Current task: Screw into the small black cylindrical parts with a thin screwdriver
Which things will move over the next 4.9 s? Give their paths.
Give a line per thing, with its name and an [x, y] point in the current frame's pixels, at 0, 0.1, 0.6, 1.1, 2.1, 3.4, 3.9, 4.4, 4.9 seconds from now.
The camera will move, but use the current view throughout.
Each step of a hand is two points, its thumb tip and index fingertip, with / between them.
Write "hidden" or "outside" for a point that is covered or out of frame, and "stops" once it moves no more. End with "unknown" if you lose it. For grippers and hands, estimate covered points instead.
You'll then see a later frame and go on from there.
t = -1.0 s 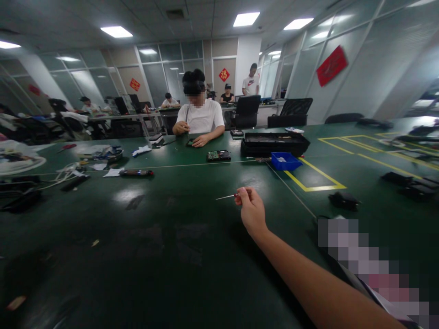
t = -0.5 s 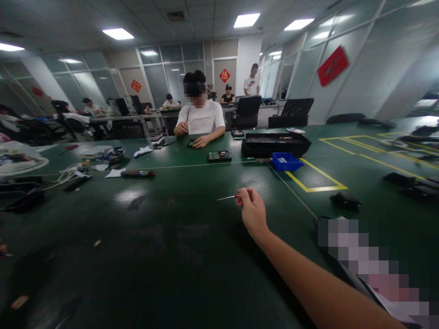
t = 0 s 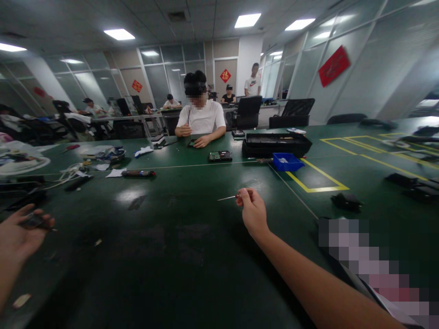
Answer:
thin red-handled screwdriver: [233, 196] [233, 197] [233, 197] [229, 198] [227, 198] [226, 202] stops
black cylindrical part: [34, 222] [58, 213] [162, 196] [210, 204] [207, 203] [209, 204] stops
left hand: [47, 217]/[46, 206] [59, 212]/[59, 200] [163, 192]/[166, 179] [212, 209]/[216, 200] [210, 207]/[213, 196] [213, 209]/[216, 198] stops
right hand: [243, 189]/[238, 193] [243, 189]/[238, 193] [243, 189]/[238, 193] [236, 190]/[234, 194] [234, 192]/[231, 194] [231, 194]/[228, 201] [233, 192]/[231, 194] [243, 187]/[238, 194] [235, 190]/[232, 195]

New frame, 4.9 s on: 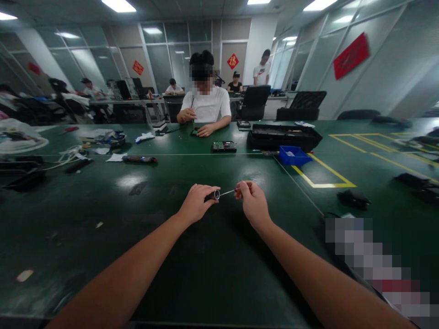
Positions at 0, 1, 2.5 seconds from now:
left hand: [217, 200]/[221, 189] [216, 199]/[219, 188] [223, 204]/[225, 198]

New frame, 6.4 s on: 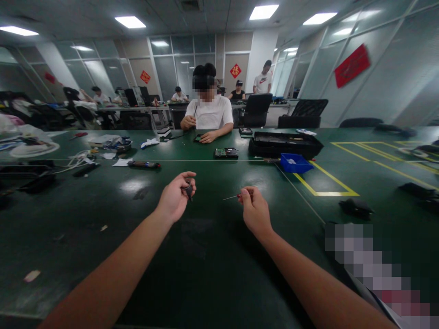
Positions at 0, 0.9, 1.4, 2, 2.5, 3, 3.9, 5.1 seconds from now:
black cylindrical part: [187, 190] [210, 197] stops
left hand: [189, 185]/[193, 175] [213, 202]/[215, 192] stops
right hand: [243, 189]/[240, 192] [242, 190]/[239, 191] [239, 191]/[236, 191] [239, 191]/[236, 191] [241, 189]/[237, 194] [236, 189]/[240, 205] [236, 193]/[231, 193] [235, 193]/[231, 194]

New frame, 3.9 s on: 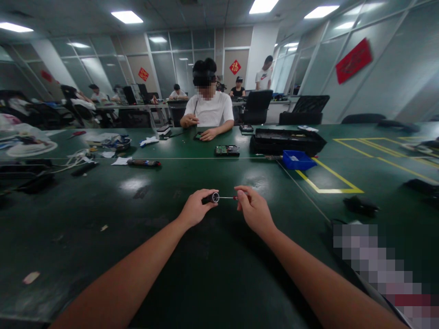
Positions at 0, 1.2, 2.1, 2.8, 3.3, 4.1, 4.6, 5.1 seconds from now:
thin red-handled screwdriver: [233, 198] [232, 199] [232, 198] [237, 194] [234, 195] [240, 197] [241, 193] [242, 193]
black cylindrical part: [212, 198] [212, 198] [212, 198] [214, 198] [214, 198] [216, 201] [206, 188] [209, 195]
left hand: [215, 203]/[219, 191] [215, 203]/[219, 191] [215, 203]/[219, 191] [216, 203]/[220, 191] [217, 203]/[220, 191] [218, 206]/[221, 194] [211, 190]/[211, 182] [214, 196]/[217, 194]
right hand: [239, 191]/[234, 191] [238, 191]/[233, 193] [239, 189]/[234, 193] [250, 186]/[245, 191] [240, 188]/[238, 192] [248, 187]/[245, 192] stops

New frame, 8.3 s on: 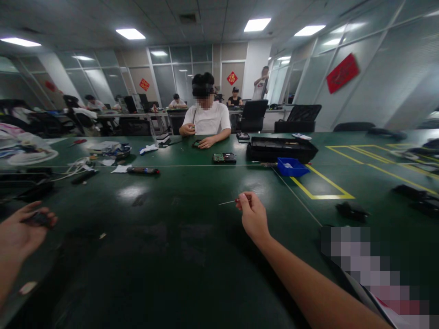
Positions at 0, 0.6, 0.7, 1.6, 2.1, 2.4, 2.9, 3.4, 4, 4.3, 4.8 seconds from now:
thin red-handled screwdriver: [234, 201] [234, 202] [233, 202] [231, 200] [230, 201] [231, 202] [231, 203] [234, 201] [242, 194] [245, 189] [246, 187]
black cylindrical part: hidden [161, 191] [179, 192] [212, 205] [212, 204] [212, 205] [212, 205] [214, 204] [213, 200] [221, 213] [191, 203]
right hand: [242, 194]/[238, 198] [241, 194]/[238, 197] [240, 194]/[237, 197] [238, 195]/[235, 196] [235, 195]/[234, 200] [235, 198]/[234, 199] [236, 197]/[233, 197] [246, 191]/[242, 197] [254, 189]/[249, 191] [255, 190]/[251, 188] [253, 191]/[251, 186]

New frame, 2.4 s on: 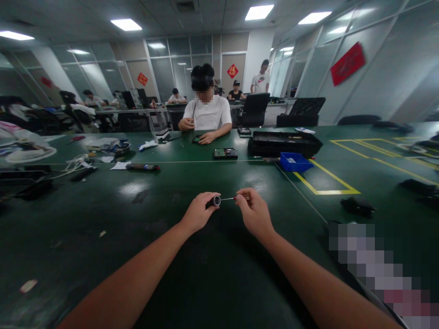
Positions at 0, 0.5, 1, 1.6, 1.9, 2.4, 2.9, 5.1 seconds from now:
thin red-handled screwdriver: [233, 198] [233, 200] [237, 198] [245, 190] [248, 185] [249, 183] [248, 184] [244, 187]
black cylindrical part: [214, 201] [214, 201] [216, 200] [215, 196] [223, 209] [192, 199] [163, 190] hidden
left hand: [217, 206]/[221, 195] [217, 206]/[220, 195] [219, 204]/[224, 194] [218, 201]/[219, 191] [232, 212]/[230, 209] [245, 214]/[244, 210] [168, 179]/[170, 183] [48, 212]/[44, 205]
right hand: [237, 194]/[236, 196] [239, 193]/[235, 194] [248, 187]/[244, 193] [257, 185]/[252, 187] [258, 186]/[255, 184] [256, 187]/[254, 182] [254, 187]/[251, 183] [251, 188]/[248, 186]

